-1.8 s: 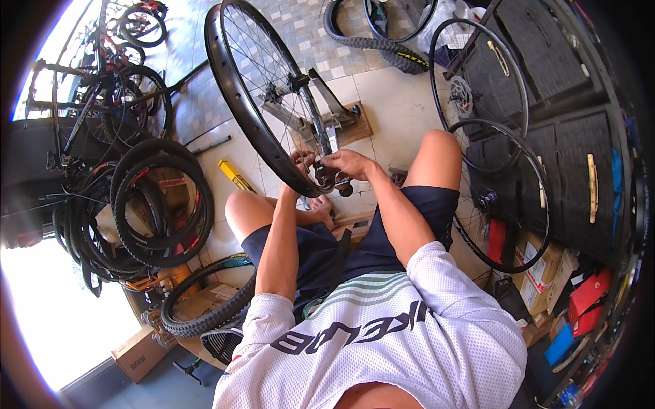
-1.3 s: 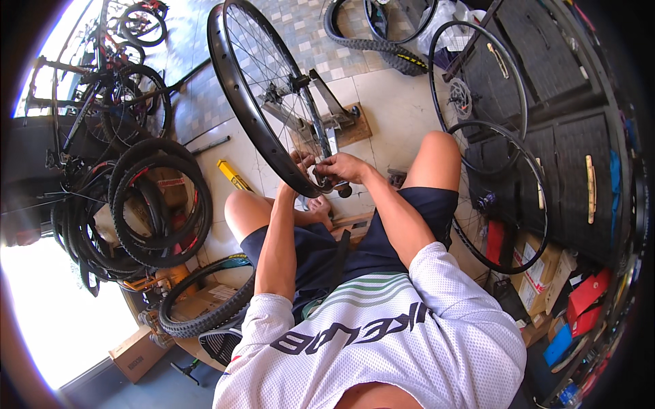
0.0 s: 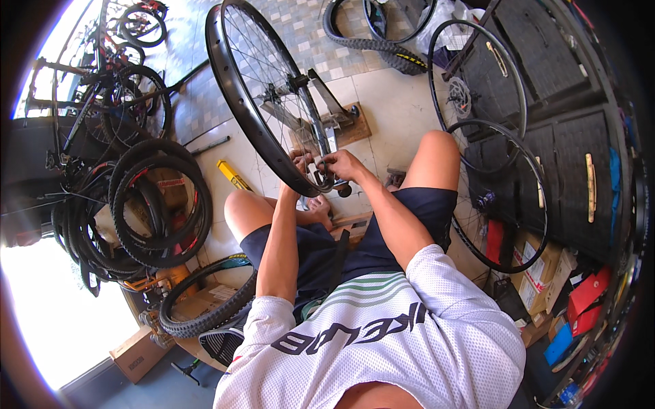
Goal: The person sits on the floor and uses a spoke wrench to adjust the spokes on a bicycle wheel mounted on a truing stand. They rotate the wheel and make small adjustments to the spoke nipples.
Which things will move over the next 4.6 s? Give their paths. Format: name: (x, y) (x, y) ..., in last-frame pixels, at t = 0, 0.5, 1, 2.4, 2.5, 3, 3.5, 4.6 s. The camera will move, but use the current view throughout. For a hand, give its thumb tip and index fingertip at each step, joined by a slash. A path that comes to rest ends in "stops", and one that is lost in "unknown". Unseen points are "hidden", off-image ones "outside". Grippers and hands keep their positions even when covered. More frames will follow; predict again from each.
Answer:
small spoke wrench: (319, 162) (322, 161) (320, 163) (320, 163) (318, 164) (320, 161) (332, 148) (323, 161)
right hand: (321, 168)/(318, 167) (318, 168)/(320, 165) (313, 172)/(327, 166) (316, 166)/(320, 170) (315, 167)/(322, 172) (317, 170)/(324, 164) (329, 151)/(326, 149) (316, 168)/(326, 161)

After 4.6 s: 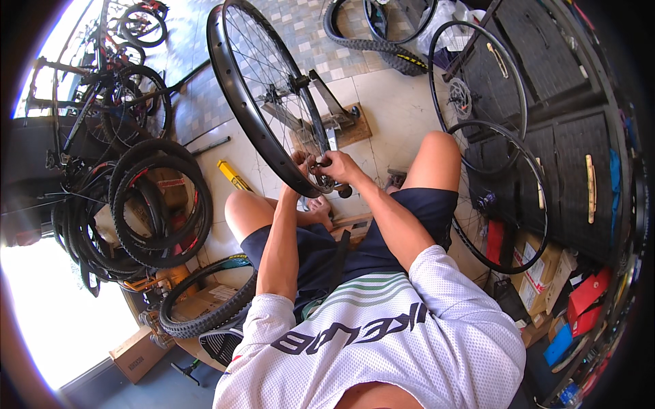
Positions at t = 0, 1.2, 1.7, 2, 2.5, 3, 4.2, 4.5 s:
small spoke wrench: (321, 163) (334, 152) (323, 158) (324, 161) (330, 163) (328, 163) (333, 162) (326, 167)
left hand: (315, 154)/(309, 162) (298, 144)/(309, 146) (319, 153)/(318, 152) (317, 153)/(318, 158) (327, 162)/(320, 171) (319, 153)/(315, 162) (319, 159)/(320, 158) (320, 160)/(322, 161)
right hand: (315, 170)/(324, 163) (333, 153)/(332, 150) (328, 163)/(324, 159) (322, 166)/(323, 157) (328, 169)/(329, 162) (325, 167)/(330, 166) (328, 166)/(335, 164) (324, 172)/(330, 169)

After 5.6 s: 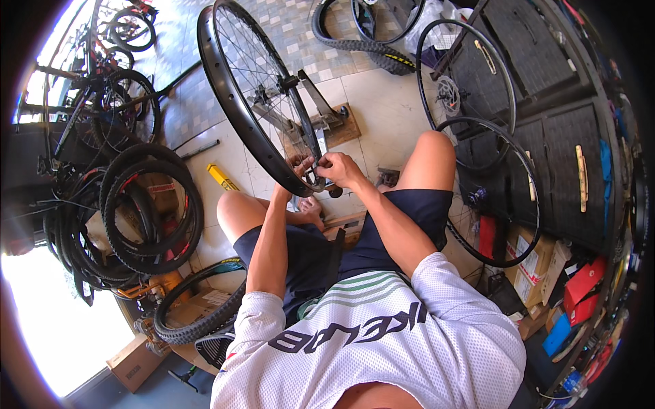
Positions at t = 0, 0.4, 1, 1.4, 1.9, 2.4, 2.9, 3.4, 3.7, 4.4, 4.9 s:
left hand: (313, 156)/(311, 161) (311, 162)/(314, 169) (297, 156)/(301, 162) (308, 156)/(307, 157) (313, 160)/(316, 167) (311, 153)/(309, 163) (309, 164)/(311, 170) (298, 161)/(300, 163) (310, 160)/(311, 158) (316, 161)/(308, 171) (309, 164)/(310, 169)

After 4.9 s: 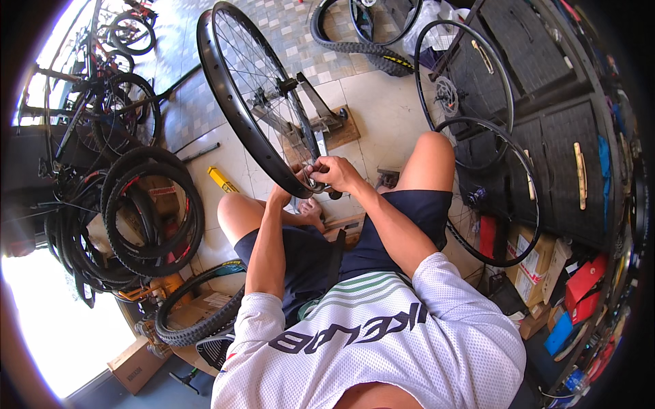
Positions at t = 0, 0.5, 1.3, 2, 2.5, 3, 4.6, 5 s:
left hand: (310, 165)/(310, 171) (300, 153)/(302, 168) (315, 161)/(309, 170) (310, 157)/(311, 168) (312, 157)/(315, 170) (318, 162)/(307, 170) (311, 167)/(310, 172) (313, 162)/(308, 175)

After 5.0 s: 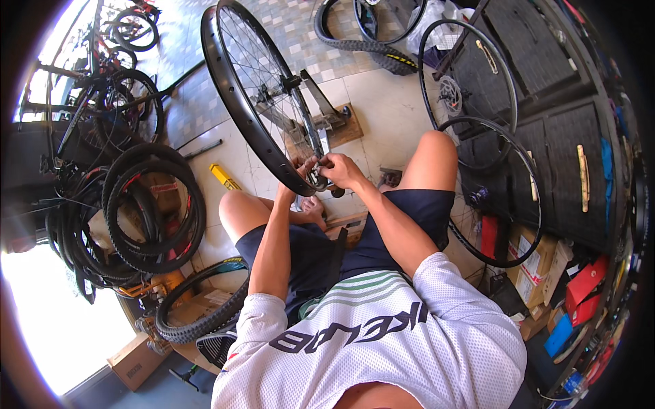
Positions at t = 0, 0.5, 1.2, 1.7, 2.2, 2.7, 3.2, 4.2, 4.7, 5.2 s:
left hand: (315, 156)/(309, 170) (313, 160)/(308, 168) (310, 152)/(309, 156) (312, 157)/(315, 165) (315, 153)/(307, 161) (310, 158)/(311, 167) (302, 156)/(303, 160) (309, 156)/(317, 153) (313, 158)/(313, 163) (316, 154)/(307, 164)

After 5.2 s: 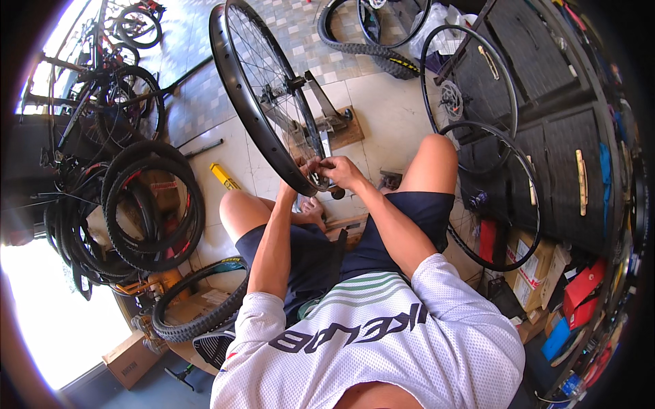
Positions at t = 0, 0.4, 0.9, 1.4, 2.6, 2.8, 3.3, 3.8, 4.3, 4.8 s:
left hand: (317, 159)/(308, 169) (314, 156)/(315, 155) (313, 164)/(313, 172) (294, 155)/(297, 171) (313, 156)/(311, 167) (311, 157)/(309, 163) (320, 164)/(311, 170) (310, 164)/(307, 166) (312, 166)/(314, 171) (315, 157)/(309, 167)

